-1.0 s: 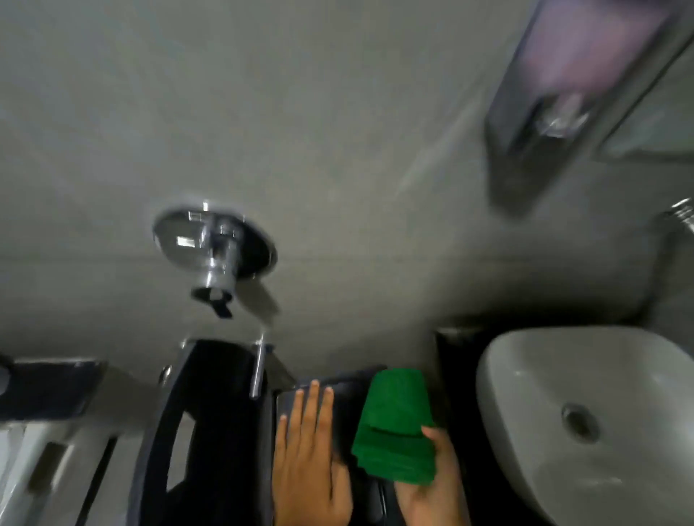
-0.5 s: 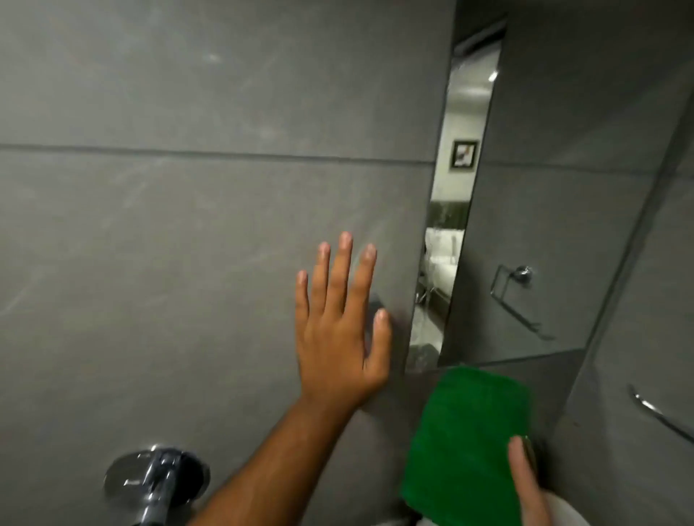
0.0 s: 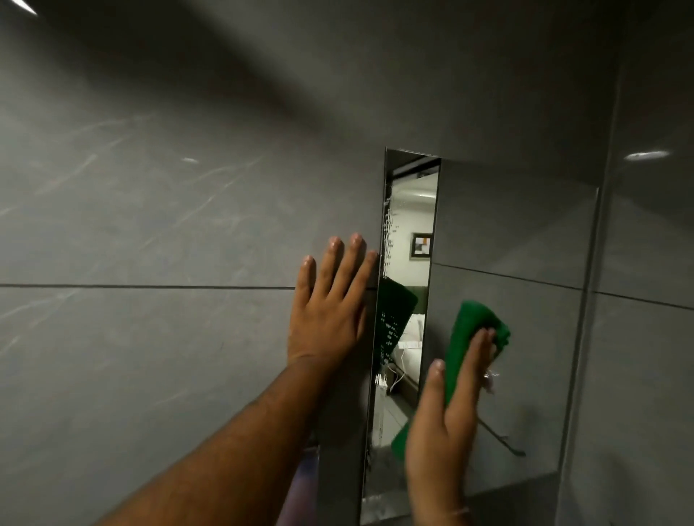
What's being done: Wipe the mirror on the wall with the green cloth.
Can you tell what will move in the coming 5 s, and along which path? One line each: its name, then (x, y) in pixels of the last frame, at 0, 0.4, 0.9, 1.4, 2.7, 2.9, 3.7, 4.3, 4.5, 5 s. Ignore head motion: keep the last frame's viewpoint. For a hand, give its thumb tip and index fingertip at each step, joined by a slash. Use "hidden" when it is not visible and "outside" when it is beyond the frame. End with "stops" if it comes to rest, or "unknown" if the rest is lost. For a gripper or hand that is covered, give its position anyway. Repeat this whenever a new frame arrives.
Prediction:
green cloth: (458, 369) (394, 325) (399, 226) (399, 211) (431, 472) (459, 461) (544, 391) (571, 214) (559, 208) (390, 170)
left hand: (364, 297)/(362, 247) (360, 292)/(350, 244) stops
right hand: (442, 364)/(493, 328) (376, 324)/(389, 287) (386, 207)/(407, 167) (386, 202)/(409, 164) (433, 469)/(456, 439) (469, 459)/(495, 435) (556, 373)/(577, 359) (585, 194)/(608, 173) (564, 184)/(587, 161) (351, 177)/(385, 121)

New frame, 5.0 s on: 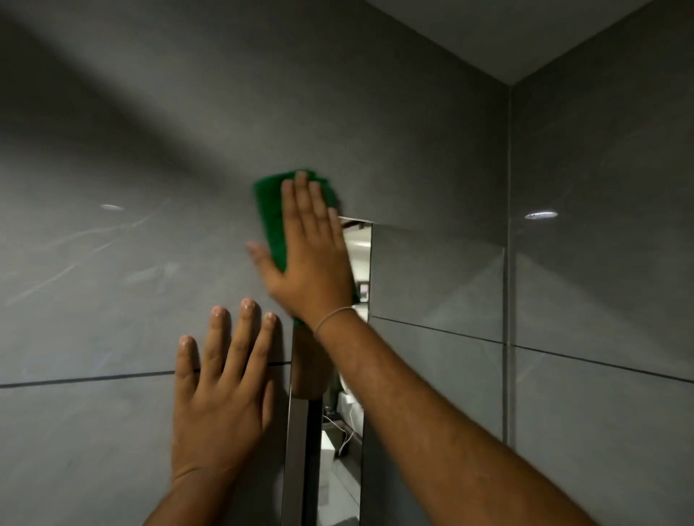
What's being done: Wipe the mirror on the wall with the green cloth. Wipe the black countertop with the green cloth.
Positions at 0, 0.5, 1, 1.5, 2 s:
green cloth: (300, 233) (283, 228) (272, 253) outside hidden
left hand: (263, 378)/(256, 316) (262, 374)/(251, 315) (181, 347)/(159, 267) unknown
right hand: (257, 241)/(293, 185) (265, 237)/(274, 189) (259, 259)/(284, 195) outside unknown

